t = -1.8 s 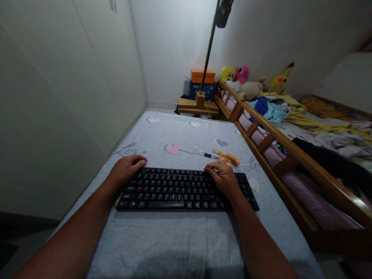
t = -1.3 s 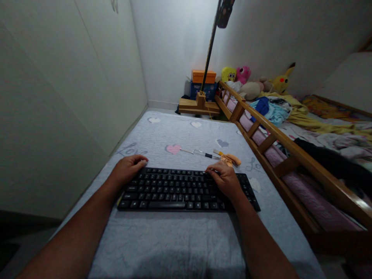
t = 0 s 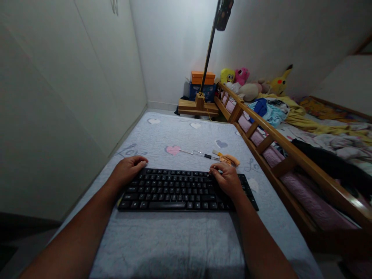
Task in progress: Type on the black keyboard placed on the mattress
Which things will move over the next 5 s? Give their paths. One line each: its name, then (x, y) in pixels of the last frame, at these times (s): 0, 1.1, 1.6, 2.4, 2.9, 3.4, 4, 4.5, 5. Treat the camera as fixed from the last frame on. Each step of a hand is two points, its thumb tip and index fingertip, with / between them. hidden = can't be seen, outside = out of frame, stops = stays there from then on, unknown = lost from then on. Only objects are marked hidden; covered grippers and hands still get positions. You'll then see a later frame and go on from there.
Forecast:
small thin cotton swab: (212, 173) (210, 169) (204, 169) (202, 170) (202, 171) (201, 171) stops
right hand: (212, 169)/(210, 173) (210, 163)/(208, 169) (205, 166)/(202, 170) (203, 167)/(200, 169) (204, 166)/(201, 169) (203, 167)/(199, 170) (203, 171)/(198, 174) stops

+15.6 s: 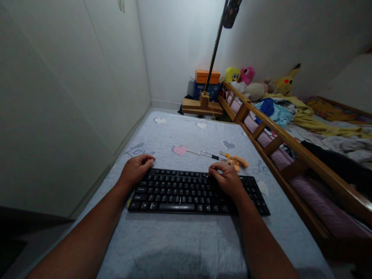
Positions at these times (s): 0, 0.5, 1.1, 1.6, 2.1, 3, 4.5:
small thin cotton swab: (209, 174) (208, 171) (205, 172) (204, 176) (205, 172) (203, 171) (198, 172)
right hand: (211, 170)/(208, 174) (209, 168)/(206, 171) (206, 170)/(203, 172) (207, 172)/(204, 175) (206, 168)/(203, 171) (204, 168)/(201, 171) (199, 170)/(196, 172)

